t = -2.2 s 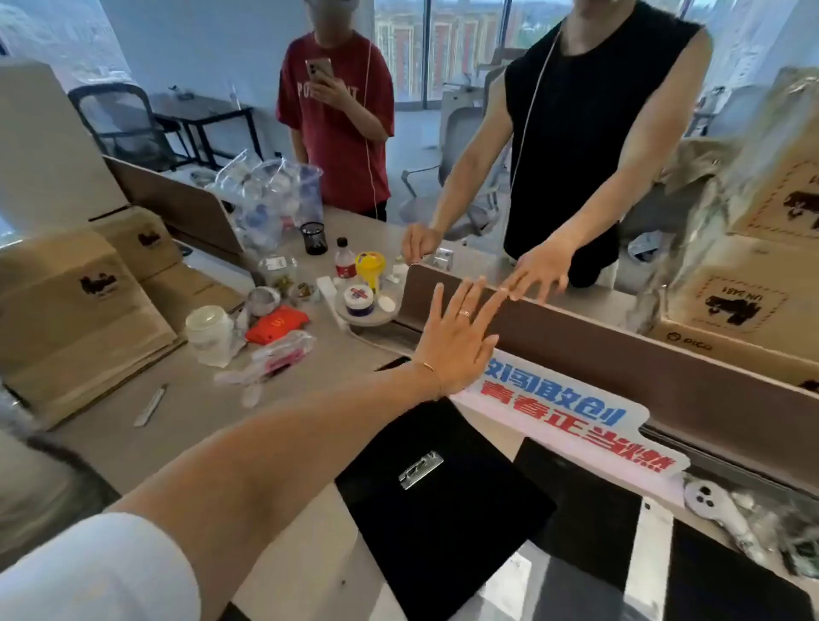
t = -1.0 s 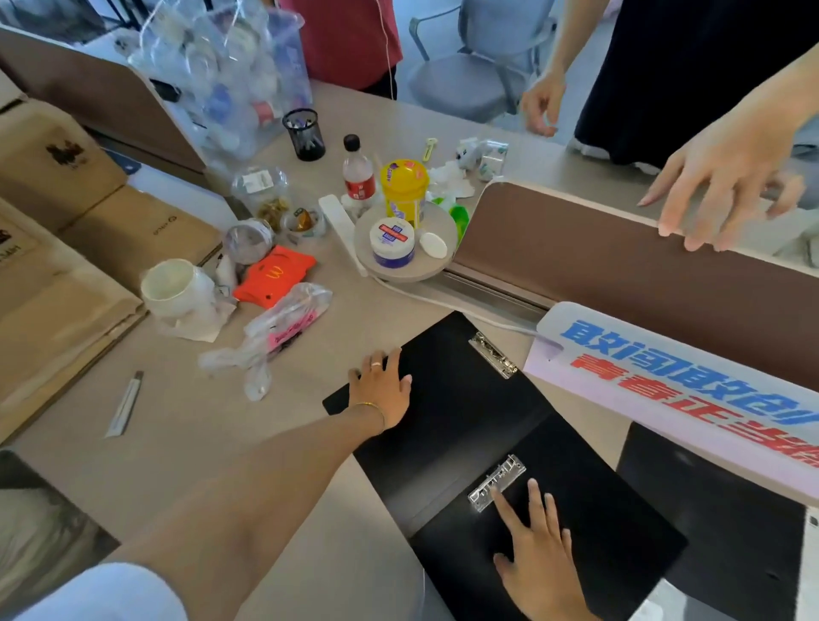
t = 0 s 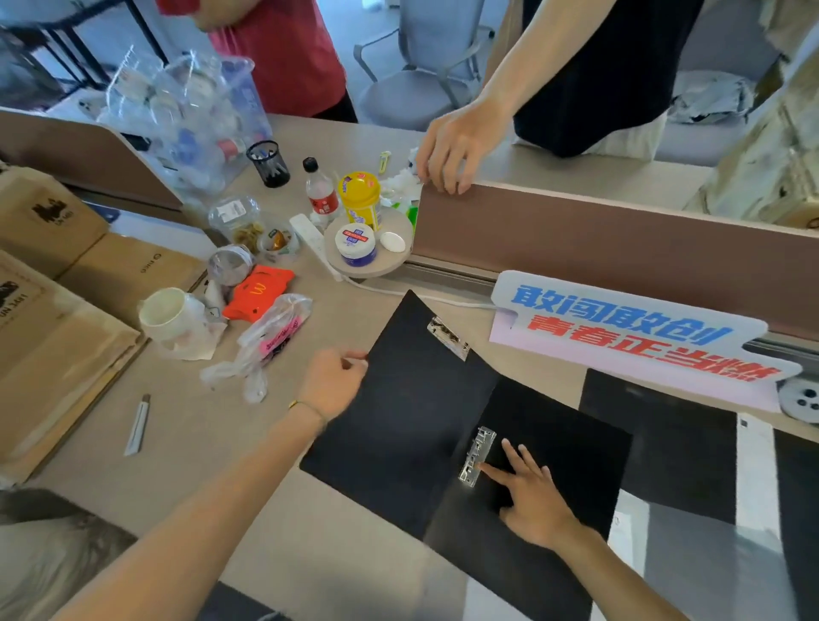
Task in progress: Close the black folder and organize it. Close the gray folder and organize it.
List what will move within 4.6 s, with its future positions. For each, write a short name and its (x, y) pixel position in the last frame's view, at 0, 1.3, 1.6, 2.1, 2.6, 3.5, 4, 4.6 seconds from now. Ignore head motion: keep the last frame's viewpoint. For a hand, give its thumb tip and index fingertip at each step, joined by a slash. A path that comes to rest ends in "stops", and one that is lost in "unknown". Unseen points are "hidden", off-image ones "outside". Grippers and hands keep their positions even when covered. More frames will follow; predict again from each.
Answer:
black folder with white spine label: (463, 455) (549, 514) (521, 490) (398, 405) (372, 371) (400, 392) stops
translucent gray folder: (659, 570) (659, 570) (659, 570) (659, 570) (659, 570) (659, 570) outside outside
left hand: (359, 362)/(368, 358) (488, 444)/(479, 437) (460, 427)/(461, 417) (341, 376)/(346, 363) (323, 350)/(325, 343) (471, 446)/(483, 432) (551, 573)/(531, 526) (609, 611)/(559, 546)
right hand: (504, 507)/(477, 456) (611, 533)/(617, 503) (603, 510)/(602, 475) (457, 408)/(456, 388) (402, 378)/(424, 350) (593, 491)/(602, 440) outside/(705, 581) (637, 594)/(626, 562)

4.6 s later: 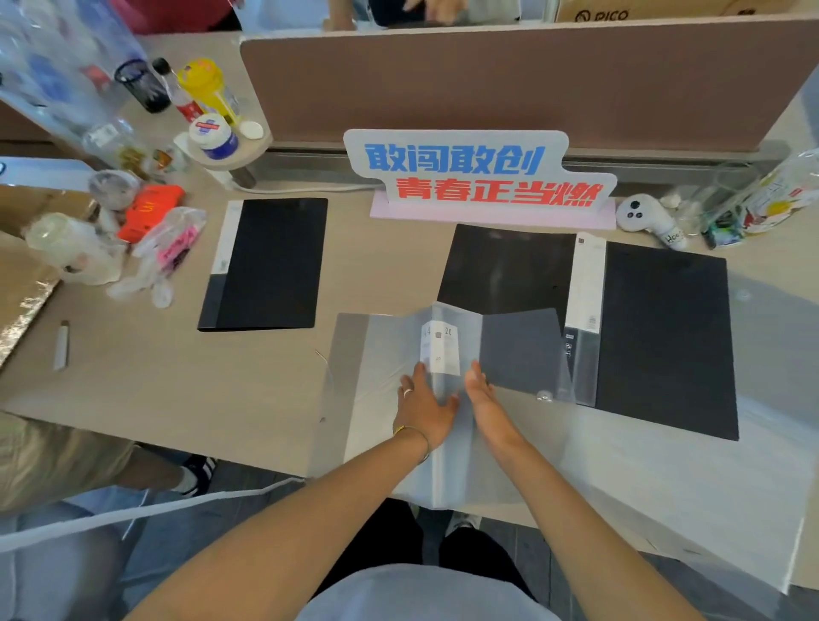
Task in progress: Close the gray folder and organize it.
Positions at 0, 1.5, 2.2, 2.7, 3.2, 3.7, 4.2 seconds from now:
translucent gray folder: (442, 403) (312, 343) (321, 297) (312, 294) (308, 293) (287, 280) (257, 271)
left hand: (455, 395)/(425, 364) (187, 322)/(174, 300) (210, 270)/(203, 244) (218, 260)/(209, 238) (226, 261)/(216, 244) (243, 247)/(239, 234) (365, 267)/(370, 251)
right hand: (467, 373)/(474, 362) (340, 347)/(321, 315) (319, 283)/(336, 253) (298, 267)/(322, 248) (298, 272)/(304, 264) (334, 261)/(333, 241) (476, 282)/(471, 260)

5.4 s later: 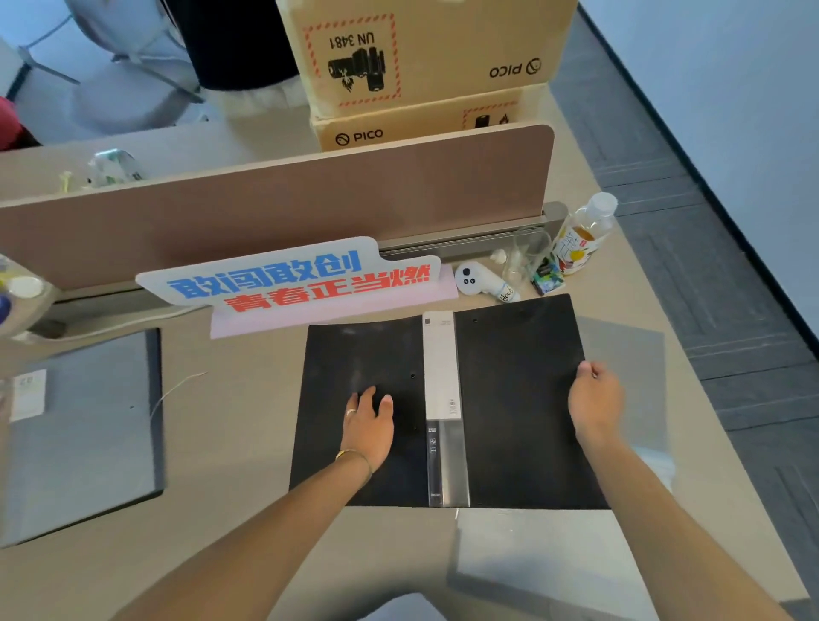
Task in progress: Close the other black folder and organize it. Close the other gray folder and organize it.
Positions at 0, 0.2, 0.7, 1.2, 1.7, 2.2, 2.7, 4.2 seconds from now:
black folder with white spine label: (448, 410) (443, 406) (385, 389) (274, 392) (184, 435) (155, 426) (159, 423) (90, 425)
left hand: (385, 395)/(374, 383) (372, 398)/(363, 386) (241, 396)/(270, 392) (120, 431)/(113, 414) (3, 463)/outside (6, 443)/outside (30, 434)/(7, 432) (366, 408)/(381, 375)
right hand: (589, 366)/(572, 381) (586, 378)/(584, 396) (445, 388)/(435, 392) (290, 386)/(277, 393) (178, 407)/(171, 387) (121, 413)/(136, 384) (128, 408)/(152, 379) (487, 404)/(482, 368)

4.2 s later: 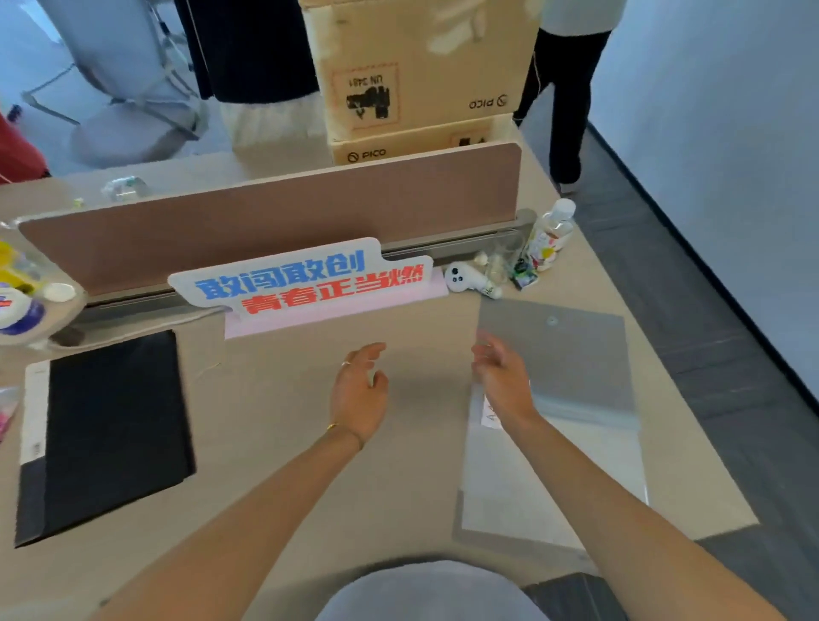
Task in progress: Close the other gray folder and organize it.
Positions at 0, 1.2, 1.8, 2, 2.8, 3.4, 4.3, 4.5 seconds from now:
translucent gray folder: (557, 429) (548, 420) (446, 386) (404, 346) (318, 381) (154, 427) (102, 422) (102, 424)
left hand: (376, 377)/(387, 349) (475, 365)/(472, 346) (382, 310)/(353, 285) (380, 309)/(326, 313) (254, 381)/(254, 366) (69, 438)/(69, 427) (32, 441)/(26, 432) (37, 433)/(32, 435)
right hand: (479, 369)/(473, 341) (615, 415)/(616, 377) (519, 381)/(514, 368) (479, 373)/(471, 357) (392, 361)/(379, 333) (232, 400)/(233, 371) (151, 411)/(148, 407) (153, 414)/(147, 402)

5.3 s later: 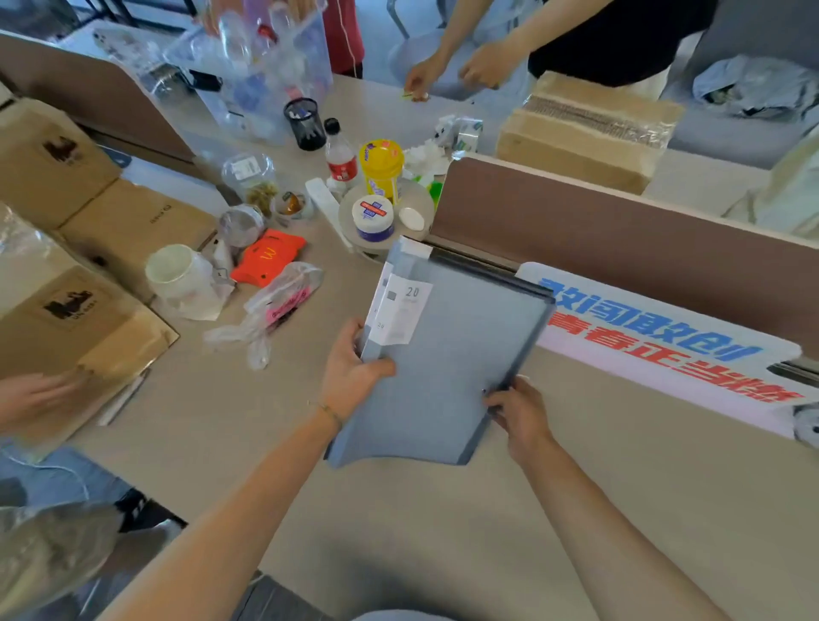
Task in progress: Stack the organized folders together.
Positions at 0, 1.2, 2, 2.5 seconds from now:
black folder with white spine label: (480, 269) (663, 434) (773, 541) (753, 524)
translucent gray folder: (438, 359) (586, 425) (731, 513) (719, 499)
left hand: (391, 370)/(380, 341) (555, 405)/(531, 375) (704, 471)/(661, 445) (690, 460)/(643, 436)
right hand: (485, 405)/(489, 388) (696, 467)/(694, 482) outside (817, 530)/(804, 535)

